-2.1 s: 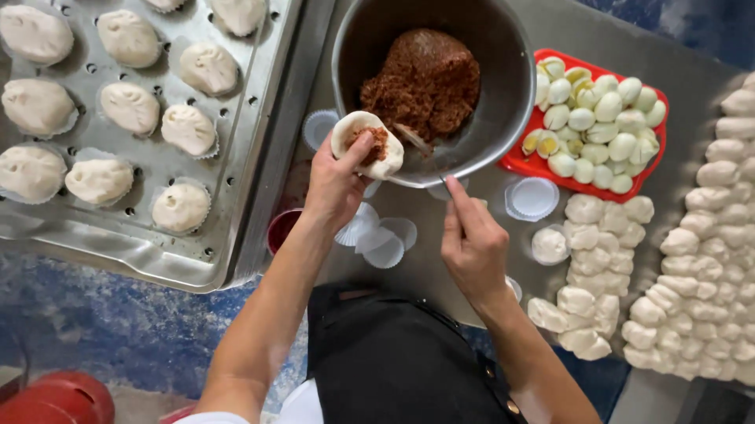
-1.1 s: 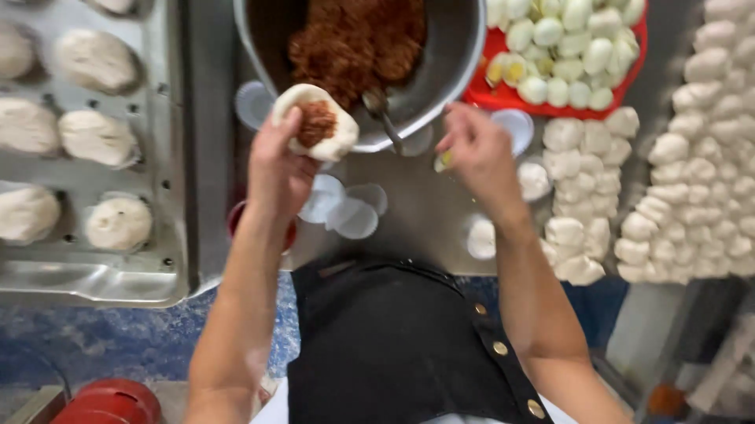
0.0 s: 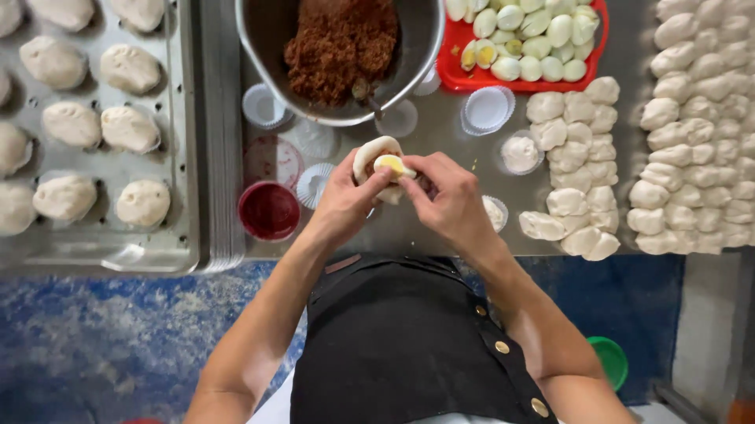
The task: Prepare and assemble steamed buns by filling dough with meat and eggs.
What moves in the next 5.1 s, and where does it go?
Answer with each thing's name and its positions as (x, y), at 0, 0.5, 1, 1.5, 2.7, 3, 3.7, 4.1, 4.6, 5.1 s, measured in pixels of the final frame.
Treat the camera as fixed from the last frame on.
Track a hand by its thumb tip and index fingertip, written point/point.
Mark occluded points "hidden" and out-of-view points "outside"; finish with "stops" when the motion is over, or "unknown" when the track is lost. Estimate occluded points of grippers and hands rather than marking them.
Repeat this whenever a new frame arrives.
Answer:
white dough bun: (380, 168) (347, 308) outside (173, 368) (715, 229) (664, 210) (411, 119) (420, 163) (554, 246) (591, 169)
boiled egg wedge: (393, 166) (378, 215) (339, 194) (335, 206) (509, 211) hidden hidden hidden hidden hidden
left hand: (386, 167)/(389, 150) (372, 209)/(385, 185) (339, 205)/(345, 165) (338, 215)/(318, 171) (515, 222)/(521, 193) (486, 220)/(498, 191) (430, 159)/(437, 122) (417, 149)/(432, 125) (423, 203)/(438, 128) (437, 120)/(478, 128)
right hand: (404, 181)/(404, 159) (413, 221)/(406, 198) (417, 199)/(420, 185) (365, 224)/(379, 214) (528, 229)/(543, 206) (497, 221)/(499, 188) (434, 169)/(446, 147) (439, 174)/(452, 156) (468, 176)/(476, 157) (474, 167)/(482, 149)

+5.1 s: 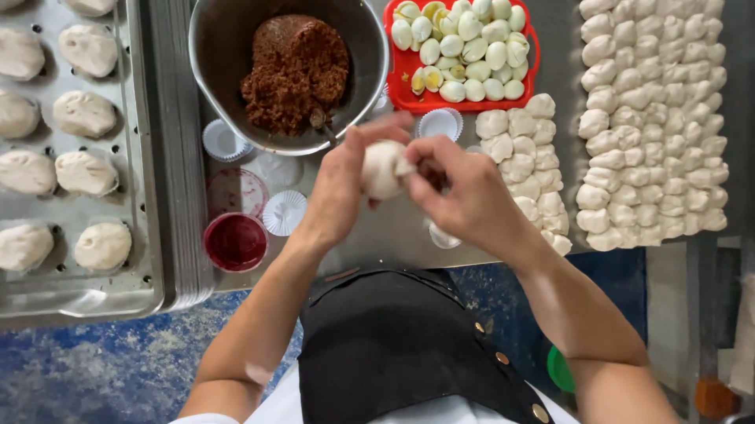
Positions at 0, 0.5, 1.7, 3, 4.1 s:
white dough bun: (385, 168) (398, 159) (443, 130) (502, 195) (502, 195)
white dough bun: (505, 224) (505, 224) (505, 224) (505, 224) (412, 238)
left hand: (358, 134)/(406, 138) (367, 134)/(408, 136) (398, 142)/(392, 138) (581, 255)/(577, 236) (427, 153)/(470, 122)
right hand: (406, 175)/(410, 157) (415, 167)/(418, 153) (439, 147)/(449, 118) (516, 227)/(520, 226) (459, 154)/(484, 79)

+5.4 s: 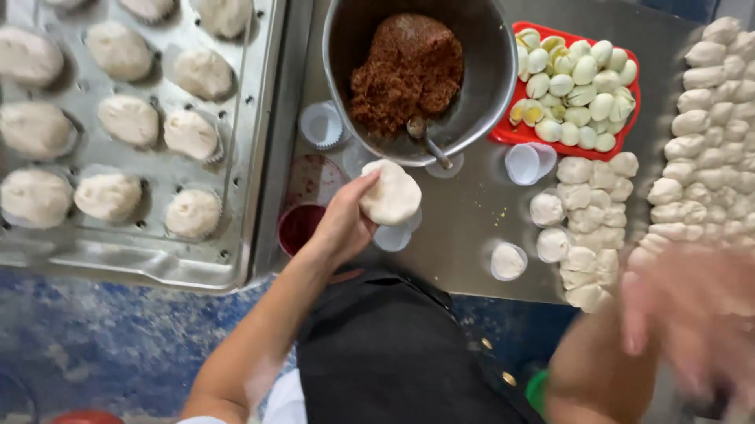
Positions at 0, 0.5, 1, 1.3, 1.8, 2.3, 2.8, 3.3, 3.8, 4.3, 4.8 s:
metal spoon: (428, 143) (428, 143) (421, 126) (406, 106) (403, 137) (429, 146) (400, 133) (406, 165) (425, 167) (448, 164) (436, 157)
white dough bun: (390, 193) (401, 211) (374, 213) (351, 188) (351, 179) (382, 128) (320, 157) (377, 158) (382, 155) stops
left hand: (373, 172)/(392, 168) (403, 193)/(420, 194) (370, 193)/(378, 184) (347, 173)/(350, 163) (347, 164)/(353, 157) (362, 106)/(387, 98) (303, 129)/(321, 125) (347, 137)/(371, 129) (384, 155)/(387, 130) (400, 146)/(403, 133) (407, 143)/(402, 123)
right hand: (556, 190)/(581, 157) (419, 210)/(428, 159) (431, 129)/(441, 136) (422, 122)/(429, 125) (423, 146)/(415, 140) (452, 184)/(444, 154) (417, 153)/(419, 150) (427, 192)/(419, 165) (447, 213)/(448, 181) (460, 213)/(464, 180) (461, 207)/(465, 172)

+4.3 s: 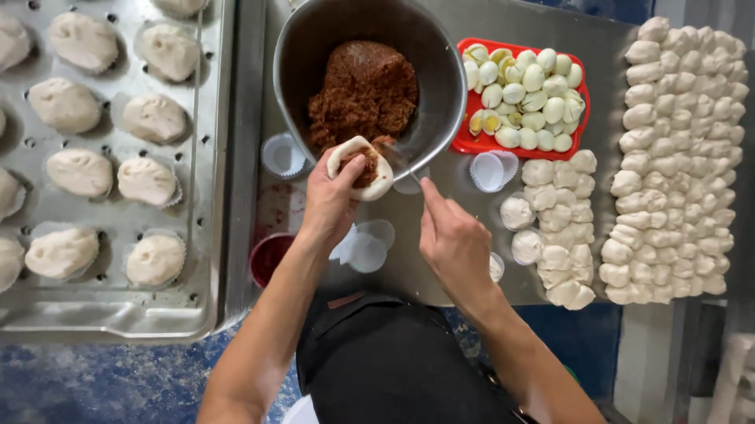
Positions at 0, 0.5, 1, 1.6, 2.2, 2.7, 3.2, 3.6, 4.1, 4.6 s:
metal spoon: (407, 168) (396, 164) (402, 150) (388, 154) stops
white dough bun: (360, 168) (363, 157) (353, 154) (361, 156) (386, 162) (420, 194) (419, 218) (423, 221) (435, 200) (452, 231)
boiled egg wedge: (491, 122) (491, 122) (491, 122) (488, 117) (497, 138) (430, 192) (417, 217) (425, 220) (436, 211) (448, 243)
left hand: (359, 158)/(361, 144) (365, 154)/(359, 135) (354, 150)/(346, 134) (355, 151)/(355, 137) (375, 156)/(380, 141) (423, 196)/(424, 170) (417, 213)/(429, 193) (431, 229)/(432, 189) (448, 224)/(434, 173) (458, 257)/(460, 204)
right hand: (424, 213)/(422, 182) (425, 207)/(423, 174) (419, 177)/(421, 155) (487, 121)/(498, 107) (505, 133)/(502, 119) (444, 199)/(446, 181) (467, 233)/(462, 209) (447, 219)/(446, 206) (467, 225)/(476, 220) (487, 248)/(486, 212)

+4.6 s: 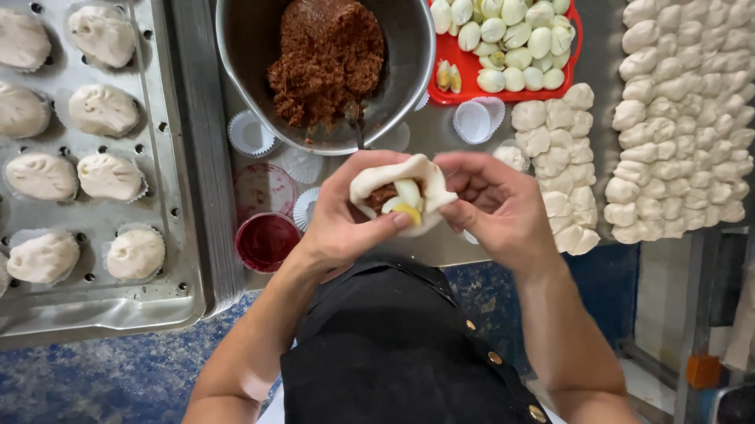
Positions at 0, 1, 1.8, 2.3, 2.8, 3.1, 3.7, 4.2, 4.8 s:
white dough bun: (401, 193) (405, 182) (400, 153) (394, 153) (385, 167) (386, 172) (394, 177) (395, 166) (407, 176)
left hand: (408, 221)/(407, 162) (414, 200)/(420, 144) (394, 167)/(396, 126) (387, 163)/(381, 128) (347, 173)/(371, 130) (358, 174)/(388, 136) (357, 131)/(419, 130) (363, 147)/(405, 131) (387, 150)/(411, 144)
right hand: (441, 207)/(438, 168) (408, 200)/(409, 165) (410, 176)/(414, 152) (403, 172)/(410, 159) (404, 180)/(409, 161) (408, 184)/(407, 160) (419, 178)/(421, 160) (415, 174)/(418, 159) (414, 183)/(418, 176)

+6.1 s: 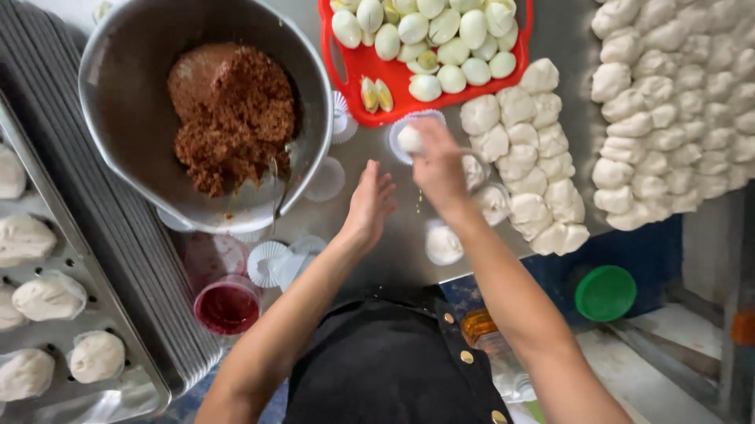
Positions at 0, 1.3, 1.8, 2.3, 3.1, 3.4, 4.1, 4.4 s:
metal spoon: (280, 191) (280, 191) (280, 191) (280, 191) (280, 191) (294, 210) (251, 146) (269, 192)
white dough bun: (412, 138) (514, 263) stops
white dough piece: (530, 210) (538, 213) (489, 269) (328, 383) (293, 393) (267, 338) (240, 266) (223, 263)
white paper liner: (409, 139) (512, 267) (512, 267) (512, 267) (512, 267) (512, 267) (512, 267) hidden
left hand: (370, 166)/(377, 165) outside/(496, 401) (379, 235)/(422, 214) (242, 353)/(319, 252) (289, 417)/(319, 345) (263, 367)/(266, 339) (217, 271)/(231, 256) (202, 266)/(215, 251)
right hand: (416, 151)/(413, 124) (526, 218)/(545, 214) (511, 288)/(522, 261) (234, 372)/(311, 292) (292, 414)/(285, 400) (267, 236)/(296, 223) (251, 184)/(252, 179) (272, 213)/(279, 210)

